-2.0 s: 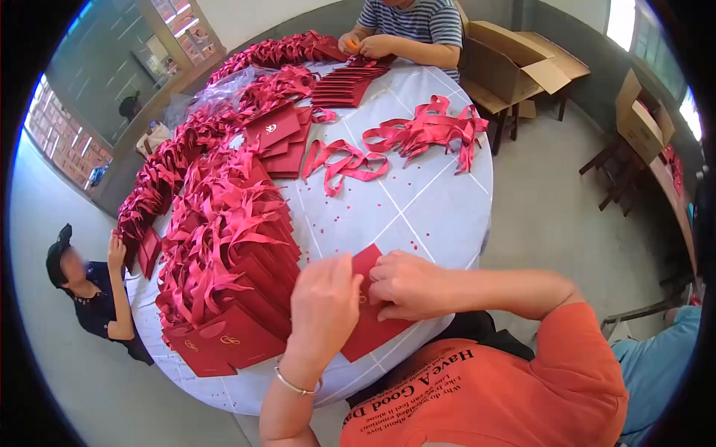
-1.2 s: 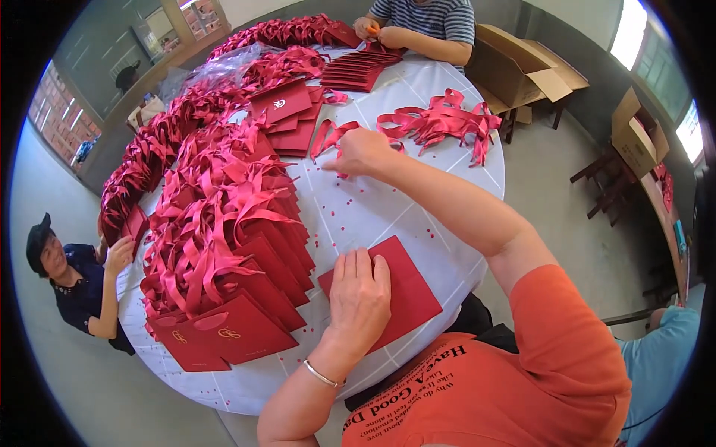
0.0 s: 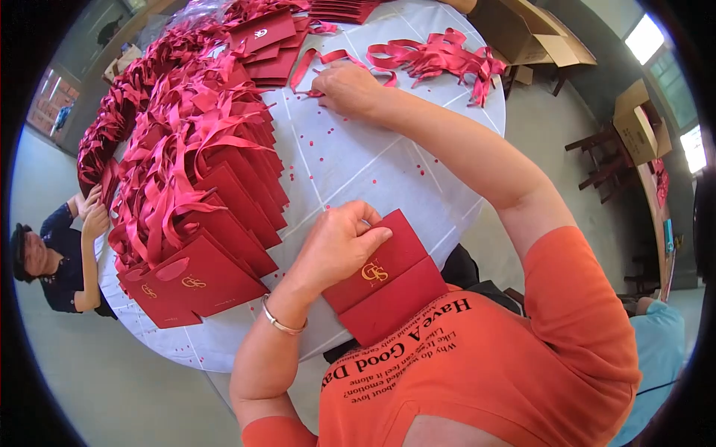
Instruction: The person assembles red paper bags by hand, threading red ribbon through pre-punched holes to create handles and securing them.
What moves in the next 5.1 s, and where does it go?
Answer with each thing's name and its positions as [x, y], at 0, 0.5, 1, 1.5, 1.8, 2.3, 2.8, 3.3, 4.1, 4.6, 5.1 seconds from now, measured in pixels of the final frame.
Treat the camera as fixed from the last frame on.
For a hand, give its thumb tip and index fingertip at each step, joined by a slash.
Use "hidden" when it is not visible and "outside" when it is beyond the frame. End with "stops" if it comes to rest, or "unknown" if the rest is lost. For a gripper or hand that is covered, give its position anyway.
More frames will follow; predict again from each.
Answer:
red paper bag with gold logo: [380, 279] [376, 278] [378, 274] [381, 278] [384, 276] [390, 275] [388, 279] [391, 278] [394, 280] [395, 280] [393, 288]
red satin ribbon: [321, 97] [366, 110] [437, 123] [441, 171] [442, 174] [444, 174] [440, 179] [444, 175] [451, 173] [450, 178] [441, 182]
left hand: [382, 235]/[370, 235] [375, 231]/[380, 239] [381, 243]/[383, 227] [373, 248]/[378, 243] [371, 254]/[378, 244] [377, 248]/[387, 235] [377, 257]/[386, 245] [376, 256]/[386, 241] [383, 258]/[388, 248] [378, 260]/[390, 247] [380, 266]/[391, 256]
right hand: [325, 101]/[323, 94] [363, 102]/[362, 108] [390, 184]/[386, 181] [387, 226]/[384, 219] [384, 221]/[380, 215] [389, 218]/[386, 213] [386, 226]/[382, 222] [392, 213]/[387, 208] [399, 209]/[396, 204] [423, 221]/[420, 209] [400, 248]/[399, 240]

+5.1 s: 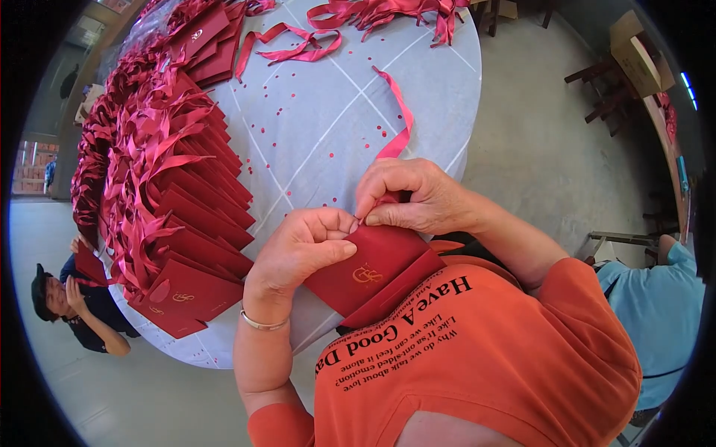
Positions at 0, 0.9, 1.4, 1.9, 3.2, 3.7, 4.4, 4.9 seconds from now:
red satin ribbon: [396, 145] [389, 161] [398, 162] [400, 226] [400, 205] [405, 226] [371, 249] [353, 189]
left hand: [352, 247]/[363, 235] [344, 233]/[364, 222] [341, 233]/[360, 221] [351, 240]/[344, 232] [350, 221]/[349, 209] [351, 217]/[349, 215] [348, 218]/[349, 210] [331, 227]/[328, 216]
right hand: [370, 225]/[366, 217] [381, 228]/[375, 223] [365, 231]/[368, 222] [352, 214]/[343, 208] [423, 208]/[424, 189] [505, 265]/[454, 236] [456, 275]/[458, 228] [384, 150]/[373, 129]

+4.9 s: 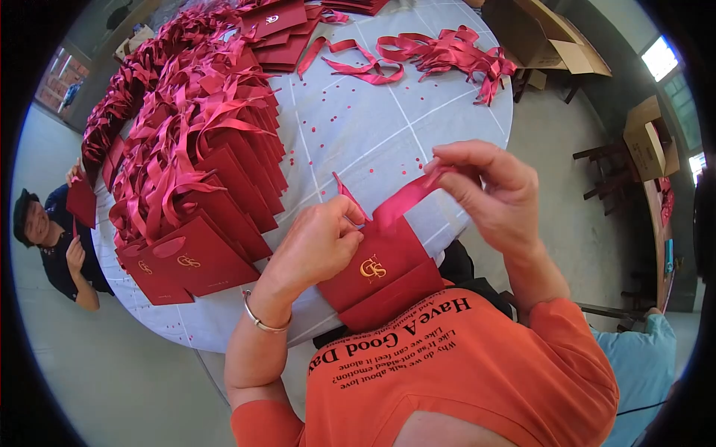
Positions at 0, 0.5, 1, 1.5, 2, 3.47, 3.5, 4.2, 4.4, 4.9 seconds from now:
red paper bag with gold logo: [376, 272] [378, 276] [381, 282] [386, 274] [386, 273] [373, 274] [373, 274] [372, 278] [375, 283] [392, 272]
red satin ribbon: [403, 201] [410, 259] [409, 261] [411, 257] [412, 255] [375, 210] [375, 210] [366, 205] [358, 196] [395, 288]
left hand: [355, 234]/[354, 224] [352, 242]/[363, 231] [338, 262]/[349, 254] [343, 261]/[352, 250] [345, 261]/[353, 251] [344, 256]/[348, 259] [344, 256]/[348, 259] [341, 250]/[347, 253] [338, 253]/[347, 256] [342, 266]/[332, 261]
right hand: [436, 177]/[434, 158] [389, 232]/[381, 224] [389, 229]/[386, 221] [396, 223]/[395, 216] [393, 220]/[390, 212] [372, 263]/[375, 262] [372, 264]/[375, 263] [357, 262]/[356, 260] [353, 260]/[356, 248] [347, 257]/[339, 252]

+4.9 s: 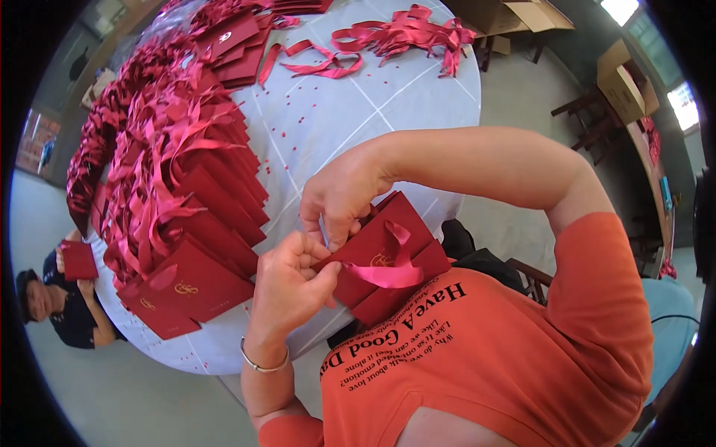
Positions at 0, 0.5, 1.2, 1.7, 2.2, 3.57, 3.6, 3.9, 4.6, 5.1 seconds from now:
red paper bag with gold logo: [386, 259] [386, 262] [384, 264] [340, 241] [345, 232] hidden hidden hidden [341, 231] [339, 230]
red satin ribbon: [392, 275] [390, 277] [380, 241] [364, 229] [364, 217] [360, 231] [360, 232] [361, 230] [360, 213] [357, 209]
left hand: [334, 264]/[323, 261] [336, 269]/[322, 256] [333, 248]/[335, 236] [320, 183]/[331, 180] [326, 214]/[327, 177] unknown
right hand: [337, 254]/[329, 251] [324, 245]/[311, 228] [393, 194]/[372, 186] [393, 196]/[378, 181] [412, 168]/[410, 159] [400, 147]/[395, 140] [401, 146]/[396, 139] [402, 144]/[394, 132] [423, 154]/[410, 137] [400, 141]/[400, 135]

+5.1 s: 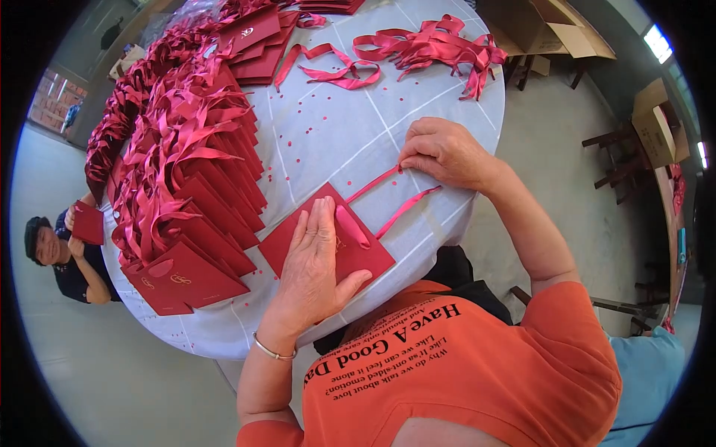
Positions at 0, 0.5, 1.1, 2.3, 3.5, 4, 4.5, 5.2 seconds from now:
red paper bag with gold logo: [330, 248] [330, 254] [326, 254] [354, 245] [349, 260] [347, 267] stops
red satin ribbon: [354, 228] [357, 225] [356, 233] [362, 160] [336, 177] [333, 187] stops
red satin ribbon: [346, 78] [346, 78] [346, 78] [346, 78] [374, 129] [374, 142] [375, 144] [374, 155]
left hand: [362, 272]/[328, 199] [366, 268]/[328, 197] [393, 272]/[347, 225] [329, 216]/[332, 190] [329, 219]/[323, 213] [330, 229]/[331, 222] [331, 234]/[343, 223] [332, 235]/[345, 221]
right hand: [408, 165]/[409, 157] [421, 161]/[416, 146] [443, 223]/[456, 221] [394, 88]/[391, 84] [377, 195]/[375, 188] [368, 220]/[365, 211] [367, 234]/[365, 224] [360, 232]/[357, 223]

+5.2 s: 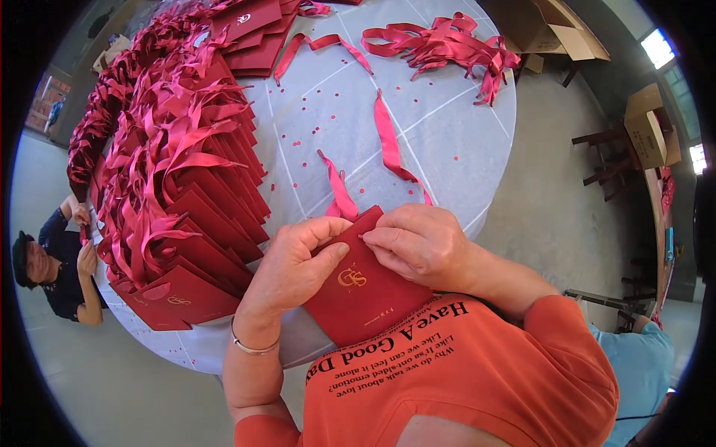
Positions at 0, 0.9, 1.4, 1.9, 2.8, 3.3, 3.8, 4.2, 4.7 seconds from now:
red satin ribbon: [341, 198] [338, 191] [331, 197] [349, 193] [348, 182] [347, 187] stops
red satin ribbon: [394, 163] [407, 235] [426, 219] [389, 207] [381, 200] [385, 180] [405, 170] [408, 197] [437, 208]
left hand: [345, 247]/[357, 232] [364, 243]/[346, 234] [364, 248]/[342, 238] [366, 247]/[346, 235] [363, 241]/[349, 227] [361, 240]/[351, 227] [356, 234]/[351, 227] stops
right hand: [377, 245]/[375, 237] [355, 214]/[368, 208] [360, 235]/[375, 217] [332, 159]/[343, 166] [330, 140]/[336, 143] [389, 142]/[411, 151] [431, 96]/[436, 103] [437, 194]/[444, 139] [492, 181]/[487, 160]

